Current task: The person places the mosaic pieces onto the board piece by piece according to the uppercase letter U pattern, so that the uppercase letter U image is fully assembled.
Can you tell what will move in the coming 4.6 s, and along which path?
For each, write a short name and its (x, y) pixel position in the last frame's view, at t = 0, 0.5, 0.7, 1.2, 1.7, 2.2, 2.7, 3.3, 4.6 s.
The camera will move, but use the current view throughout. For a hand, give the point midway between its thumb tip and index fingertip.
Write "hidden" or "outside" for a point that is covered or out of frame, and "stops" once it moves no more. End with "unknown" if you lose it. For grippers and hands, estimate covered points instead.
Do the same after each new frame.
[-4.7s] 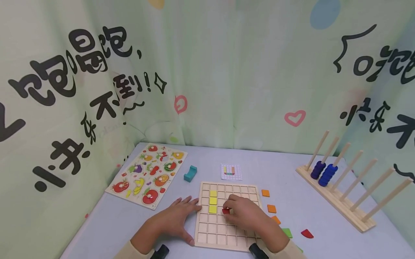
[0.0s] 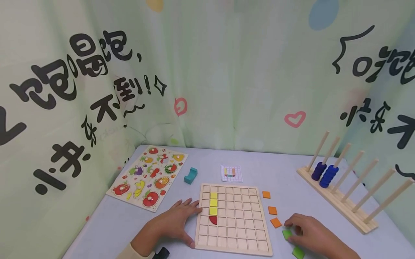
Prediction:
green square tile: (287, 234) (287, 234) (288, 234) (287, 233) (278, 228) (261, 225) (247, 224) (236, 222) (222, 221)
right hand: (289, 231) (290, 233) (290, 234) (288, 233) (279, 228) (263, 225) (250, 223) (239, 221) (227, 219)

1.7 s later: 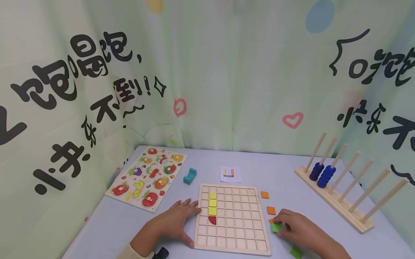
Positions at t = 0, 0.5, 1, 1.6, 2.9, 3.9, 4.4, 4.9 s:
green square tile: (276, 227) (260, 225) (246, 224) (235, 222) (222, 220) stops
right hand: (277, 227) (262, 225) (248, 223) (238, 221) (226, 219) (226, 220) (237, 221) (253, 223)

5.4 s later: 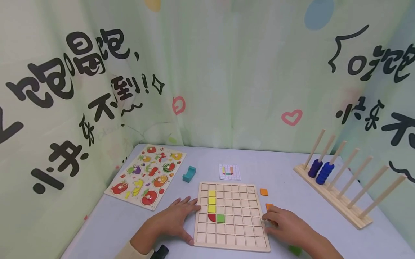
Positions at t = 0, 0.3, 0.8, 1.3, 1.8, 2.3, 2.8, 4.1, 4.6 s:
green square tile: (295, 250) (295, 250) (295, 250) (294, 243) (292, 239) (289, 236) (280, 230) (249, 222) (242, 220)
right hand: (267, 224) (277, 232) (291, 241) (292, 241) (293, 239) (290, 236) (279, 231) (251, 221) (243, 218)

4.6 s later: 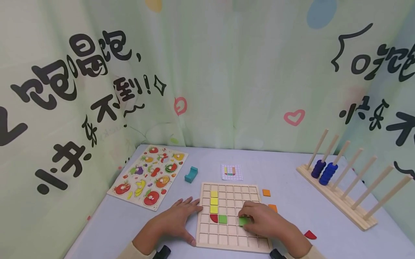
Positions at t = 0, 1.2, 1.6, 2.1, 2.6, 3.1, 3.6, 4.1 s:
green square tile: (244, 221) (232, 219) stops
right hand: (246, 219) (235, 217) (235, 217) (235, 217) (236, 218) (255, 221) (279, 225) (296, 229)

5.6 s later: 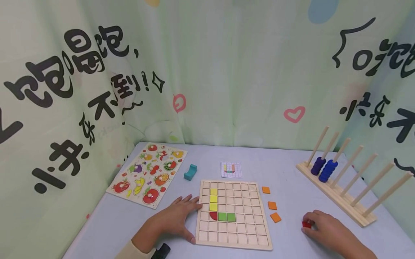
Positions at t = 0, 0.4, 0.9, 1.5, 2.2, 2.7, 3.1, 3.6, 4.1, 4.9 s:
red quarter-circle tile: (307, 224) (302, 222) (285, 214) (266, 214) (251, 216) (243, 216) (242, 216) stops
right hand: (304, 226) (299, 222) (285, 216) (265, 216) (252, 216) (244, 217) (243, 217) (241, 217) (241, 217) (263, 211)

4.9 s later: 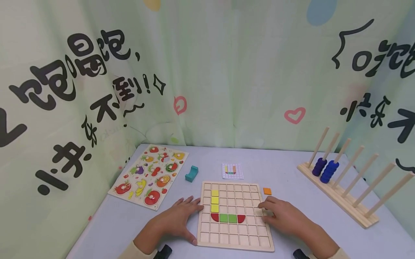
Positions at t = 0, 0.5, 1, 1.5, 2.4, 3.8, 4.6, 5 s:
orange square tile: (277, 219) (277, 219) (277, 218) (276, 218) (271, 211) (245, 208) (240, 210) (240, 209)
right hand: (264, 212) (275, 211) (278, 219) (278, 218) (271, 210) (246, 208) stops

